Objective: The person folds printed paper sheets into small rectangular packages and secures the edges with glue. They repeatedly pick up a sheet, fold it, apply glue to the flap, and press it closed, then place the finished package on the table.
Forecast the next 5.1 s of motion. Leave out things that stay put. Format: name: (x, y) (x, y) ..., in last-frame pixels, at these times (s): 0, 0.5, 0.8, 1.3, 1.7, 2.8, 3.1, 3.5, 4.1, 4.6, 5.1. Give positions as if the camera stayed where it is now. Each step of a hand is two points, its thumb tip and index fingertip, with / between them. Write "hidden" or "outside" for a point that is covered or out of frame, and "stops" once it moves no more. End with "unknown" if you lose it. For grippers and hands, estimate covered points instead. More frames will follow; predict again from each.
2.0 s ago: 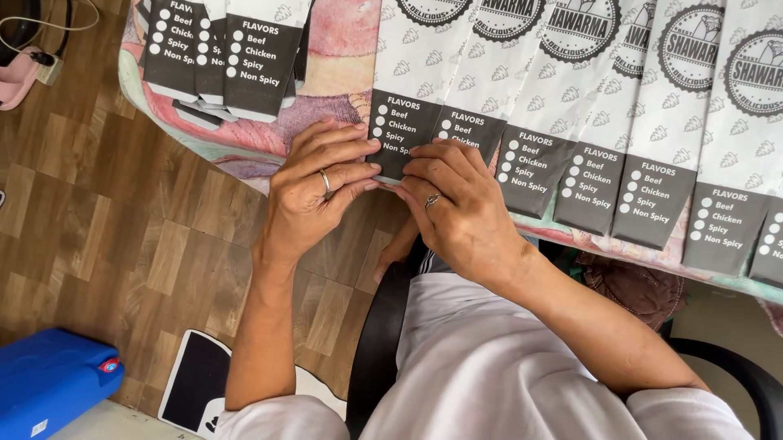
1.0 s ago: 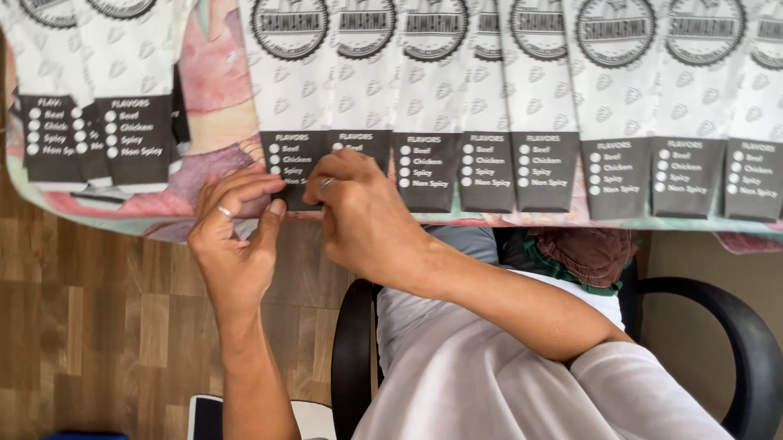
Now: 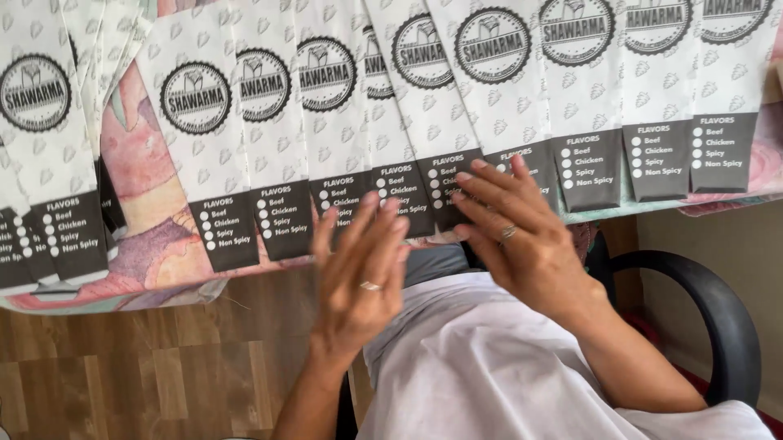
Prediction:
left hand: (393, 243)/(390, 225) (436, 230)/(429, 202) (479, 211)/(485, 200) (713, 170)/(708, 176) (708, 181)/(717, 164) (673, 208)/(713, 165) (704, 210)/(715, 166) (693, 175)/(715, 163) (689, 168)/(718, 163) (670, 174)/(671, 172) (627, 217)/(653, 178)
right hand: (459, 230)/(454, 201) (474, 223)/(482, 191) outside outside outside outside outside outside (774, 228)/outside outside (727, 235)/(742, 237)

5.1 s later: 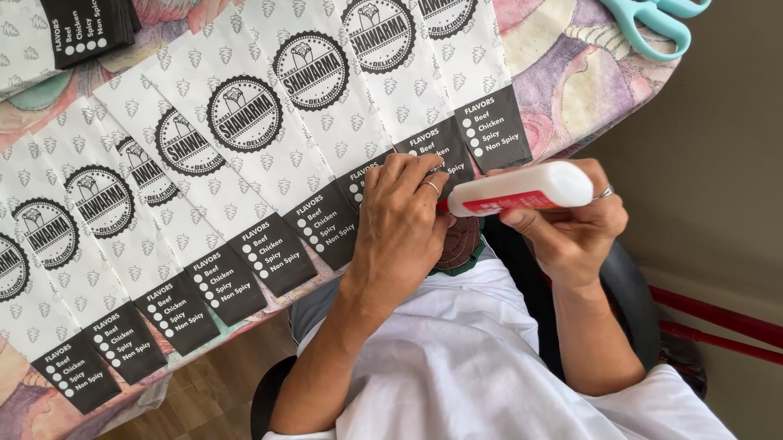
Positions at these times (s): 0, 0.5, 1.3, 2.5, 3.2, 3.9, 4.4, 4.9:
white glue bottle with red nozzle: (520, 192) (519, 191) (556, 177) (456, 209) (482, 197) (495, 193) (509, 186) (430, 222)
left hand: (445, 213)/(445, 174) (456, 215)/(444, 177) (422, 182)/(442, 181) (395, 242)/(389, 206) (400, 236)/(387, 205) (360, 217)/(387, 203) (369, 217)/(386, 206) (340, 259)/(332, 246)
right hand: (511, 214)/(530, 207) (514, 213)/(547, 184) (541, 197)/(583, 176) (449, 234)/(480, 218) (472, 221)/(500, 200) (484, 217)/(521, 191) (500, 206)/(535, 178) (426, 246)/(448, 219)

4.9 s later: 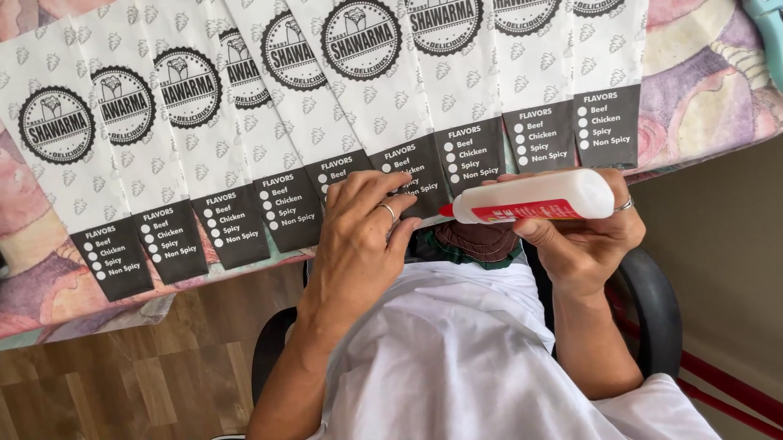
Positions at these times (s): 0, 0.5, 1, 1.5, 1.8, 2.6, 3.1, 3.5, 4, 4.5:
white glue bottle with red nozzle: (532, 199) (485, 208) (482, 205) (510, 199) (533, 194) (513, 199) (401, 210) (439, 202) (469, 200) (453, 201)
left hand: (416, 216)/(415, 200) (420, 231)/(410, 200) (425, 226)/(410, 198) (410, 201)/(413, 198) (392, 202)/(412, 198) (344, 210)/(347, 197) (355, 243)/(348, 211) (358, 242)/(349, 211) (354, 225)/(349, 210) (318, 226)/(347, 209)
right hand: (522, 222)/(550, 201) (475, 232)/(507, 198) (475, 227)/(508, 208) (500, 221)/(556, 200) (520, 215)/(554, 201) (504, 220)/(535, 203) (394, 235)/(416, 218) (430, 227)/(460, 203) (460, 225)/(502, 214) (444, 224)/(476, 213)

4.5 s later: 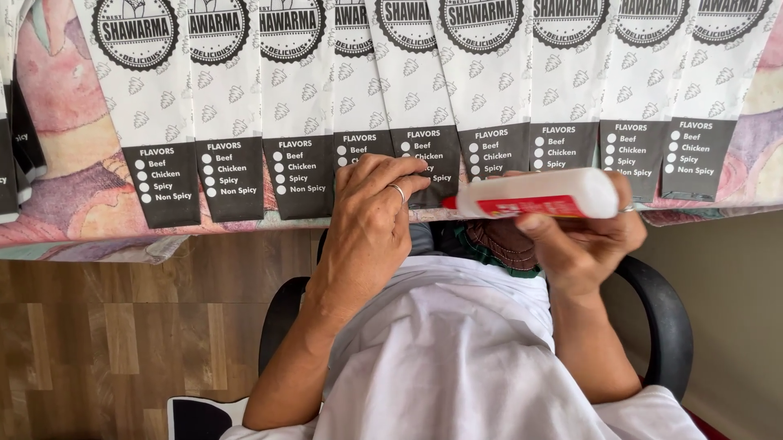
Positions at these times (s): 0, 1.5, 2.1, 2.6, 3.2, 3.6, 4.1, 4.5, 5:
white glue bottle with red nozzle: (536, 197) (434, 183) (419, 187) (471, 193) (470, 189) (477, 186) (388, 180) (377, 178) (369, 183)
left hand: (393, 193)/(428, 183) (358, 222)/(362, 189) (358, 225)/(360, 195) (362, 202)/(360, 193) (323, 209)/(362, 191) (321, 207)/(359, 191) (290, 219)/(286, 194) (288, 230)/(283, 195) (291, 226)/(284, 194)
right hand: (523, 217)/(555, 213) (425, 207)/(458, 205) (417, 212)/(447, 204) (460, 221)/(498, 193) (458, 212)/(497, 198) (469, 208)/(509, 191) (385, 206)/(435, 205) (370, 204)/(415, 200) (366, 206)/(404, 194)

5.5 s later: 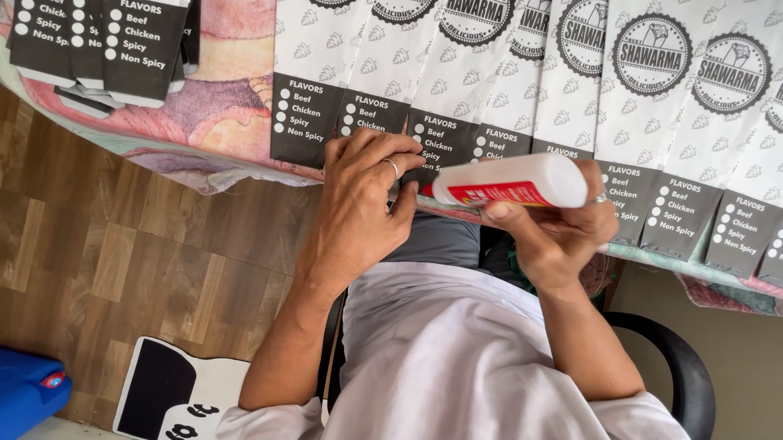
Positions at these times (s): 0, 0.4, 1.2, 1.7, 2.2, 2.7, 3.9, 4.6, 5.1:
white glue bottle with red nozzle: (508, 183) (541, 193) (516, 169) (404, 138) (402, 138) (448, 152) (473, 143) (327, 112) (321, 112)
left hand: (409, 185)/(423, 167) (404, 181)/(424, 165) (360, 150)/(359, 142) (335, 189)/(352, 148) (338, 188)/(347, 153) (350, 171)/(350, 152) (278, 135)/(283, 122) (271, 171)/(269, 133) (269, 175)/(269, 132)
right hand: (494, 202)/(531, 209) (531, 216)/(570, 231) (503, 188)/(537, 175) (394, 165)/(421, 149) (393, 163)/(423, 160) (436, 175)/(471, 160) (460, 165)/(502, 166) (320, 141)/(348, 132) (315, 139)/(337, 125)

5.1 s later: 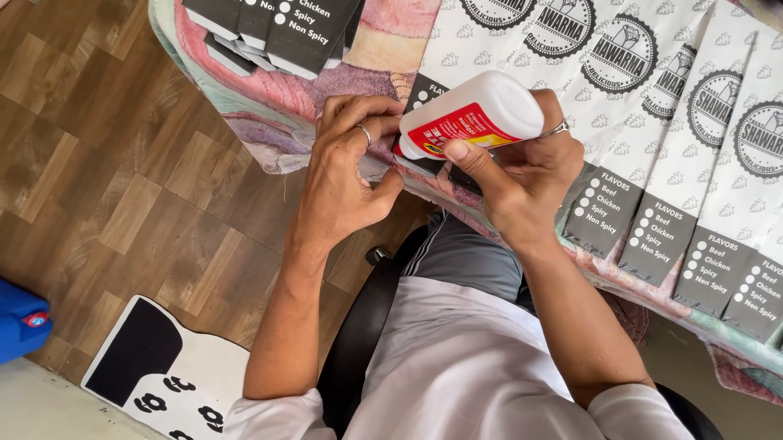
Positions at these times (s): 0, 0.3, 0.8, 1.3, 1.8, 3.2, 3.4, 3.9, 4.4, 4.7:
white glue bottle with red nozzle: (469, 119) (529, 143) (495, 133) (475, 126) (595, 150) (489, 131) (503, 137) outside outside outside
left hand: (390, 166)/(408, 126) (400, 159)/(411, 130) (393, 155)/(411, 130) (379, 148)/(410, 128) (384, 138)/(415, 125) (397, 166)/(413, 130) (394, 166)/(414, 129) (362, 176)/(376, 145) outside outside
right hand: (456, 142)/(478, 134) (509, 164)/(560, 152) (479, 155)/(506, 159) (460, 150)/(491, 141) (582, 172)/(617, 159) (480, 158)/(509, 137) (496, 160)/(529, 136) outside outside outside

